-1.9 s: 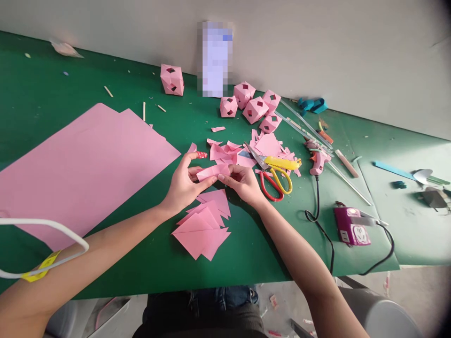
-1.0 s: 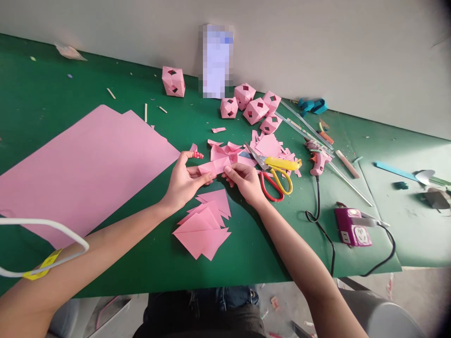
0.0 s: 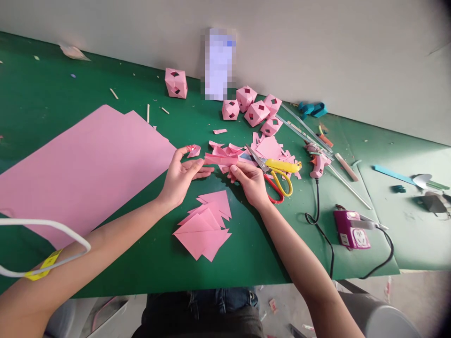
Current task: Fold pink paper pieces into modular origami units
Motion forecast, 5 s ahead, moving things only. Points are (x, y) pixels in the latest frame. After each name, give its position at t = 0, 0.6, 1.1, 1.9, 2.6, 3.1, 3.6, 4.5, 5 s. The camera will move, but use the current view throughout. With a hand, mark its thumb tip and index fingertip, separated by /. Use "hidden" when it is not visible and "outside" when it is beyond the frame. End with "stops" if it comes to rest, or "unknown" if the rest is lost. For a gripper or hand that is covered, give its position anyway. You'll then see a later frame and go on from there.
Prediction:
small creased pink paper square: (221, 161) (219, 165) (217, 164) (215, 177) (216, 172) (210, 174) (216, 178) (214, 176) (211, 173)
left hand: (206, 159)/(196, 151) (215, 168)/(201, 153) (215, 170)/(204, 155) (212, 189)/(213, 160) (212, 175)/(207, 153) (215, 177)/(208, 158) (216, 179)/(212, 162) (221, 182)/(211, 160) (213, 170)/(205, 157)
right hand: (230, 166)/(224, 166) (214, 184)/(215, 176) (218, 170)/(217, 162) (226, 171)/(218, 169) (217, 174)/(222, 169) (228, 165)/(220, 169) (221, 170)/(219, 175) (216, 186)/(226, 182) (219, 175)/(220, 178)

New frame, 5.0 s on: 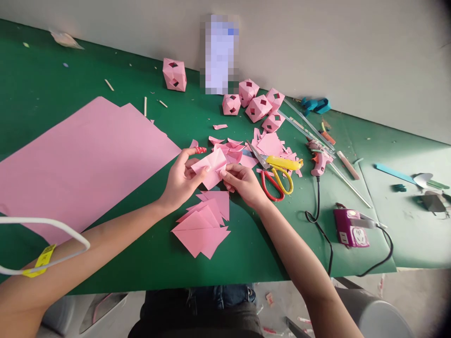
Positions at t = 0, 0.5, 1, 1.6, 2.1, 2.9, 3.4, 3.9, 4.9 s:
left hand: (212, 167)/(204, 153) (213, 173)/(205, 156) (213, 175)/(208, 169) (212, 173)/(206, 160) (212, 173)/(206, 160) (210, 171)/(204, 156) (210, 170)/(202, 153) (209, 172)/(203, 156) (215, 177)/(209, 160)
right hand: (219, 172)/(220, 175) (219, 172)/(223, 176) (217, 173)/(223, 178) (216, 173)/(219, 174) (220, 169)/(222, 174) (215, 170)/(219, 181) (207, 182)/(215, 188) (229, 163)/(227, 174) (217, 182)/(216, 176)

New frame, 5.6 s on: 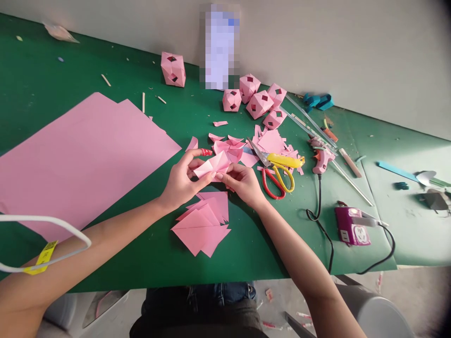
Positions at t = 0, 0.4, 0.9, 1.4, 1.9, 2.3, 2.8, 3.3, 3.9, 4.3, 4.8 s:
small creased pink paper square: (213, 166) (211, 166) (211, 163) (211, 165) (210, 166) (210, 167) (206, 163) (203, 159) (204, 160) (211, 160) (210, 161)
left hand: (215, 173)/(209, 156) (214, 172)/(206, 154) (215, 172)/(208, 155) (216, 175)/(209, 155) (214, 173)/(208, 155) (214, 174)/(209, 156) (212, 171)/(206, 153) (209, 166)/(201, 150) stops
right hand: (215, 176)/(222, 179) (216, 174)/(221, 177) (218, 169)/(224, 176) (219, 169)/(224, 175) (219, 168)/(223, 173) (222, 165)/(224, 172) (214, 171)/(221, 180) (212, 173)/(214, 182) (218, 167)/(219, 173) (215, 171)/(220, 179) (228, 166)/(223, 168)

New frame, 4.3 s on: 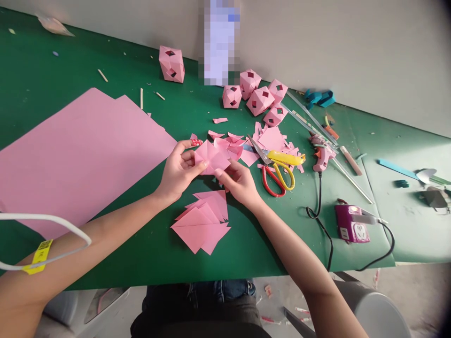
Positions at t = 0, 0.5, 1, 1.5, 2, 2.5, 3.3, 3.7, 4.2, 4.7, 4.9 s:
small creased pink paper square: (211, 158) (210, 158) (208, 164) (216, 160) (219, 159) (221, 160) (220, 167) (220, 165) (215, 156) stops
left hand: (211, 163)/(200, 145) (210, 163)/(198, 146) (215, 168)/(203, 150) (213, 162)/(201, 146) (214, 164)/(200, 147) (216, 165)/(201, 148) (212, 164)/(200, 135) (206, 157)/(193, 129) (211, 162)/(197, 143) stops
right hand: (215, 169)/(220, 177) (228, 163)/(223, 165) (217, 177)/(214, 168) (214, 173)/(218, 173) (213, 169)/(216, 174) (211, 169)/(218, 175) (214, 172)/(219, 178) (214, 171)/(220, 178) (219, 167)/(220, 171) (220, 163)/(224, 171) (230, 158)/(221, 170)

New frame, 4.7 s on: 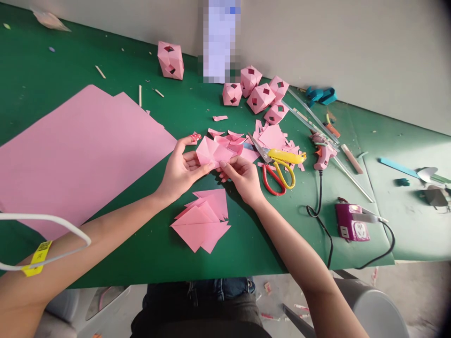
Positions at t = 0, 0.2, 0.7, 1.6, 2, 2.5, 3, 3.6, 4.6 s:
small creased pink paper square: (214, 153) (212, 154) (210, 159) (213, 163) (217, 161) (215, 155) (215, 155) (215, 157) (213, 158)
left hand: (216, 165)/(199, 142) (213, 161)/(198, 141) (214, 166)/(202, 145) (222, 178)/(215, 158) (223, 175)/(211, 157) (217, 167)/(207, 150) (217, 168)/(207, 150) (216, 170)/(208, 151) (214, 169)/(205, 145)
right hand: (220, 162)/(224, 169) (230, 156)/(221, 168) (223, 167)/(220, 165) (215, 172)/(221, 172) (217, 174)/(225, 174) (218, 165)/(220, 168) (218, 164)/(223, 171) (220, 161)/(222, 166) (213, 165)/(221, 175)

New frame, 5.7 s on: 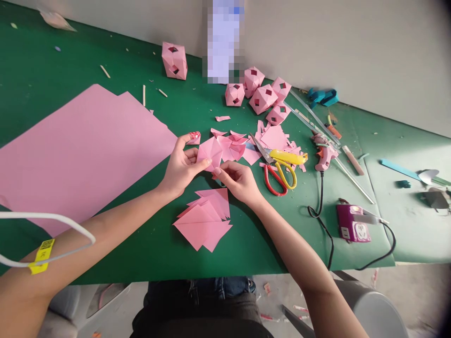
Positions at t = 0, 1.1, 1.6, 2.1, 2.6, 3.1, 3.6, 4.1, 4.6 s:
small creased pink paper square: (210, 154) (214, 157) (215, 159) (218, 168) (215, 167) (215, 167) (215, 169) (215, 170) (213, 167)
left hand: (213, 162)/(200, 138) (211, 157)/(198, 139) (210, 159)/(202, 142) (218, 173)/(212, 149) (217, 172)/(210, 148) (217, 171)/(211, 148) (217, 174)/(212, 150) (216, 174)/(213, 151) (215, 168)/(211, 148)
right hand: (213, 168)/(215, 176) (213, 167)/(217, 178) (227, 162)/(224, 167) (216, 171)/(223, 174) (214, 175)/(224, 177) (219, 165)/(225, 173) (222, 163)/(228, 173) (225, 160)/(228, 174) (216, 169)/(222, 179)

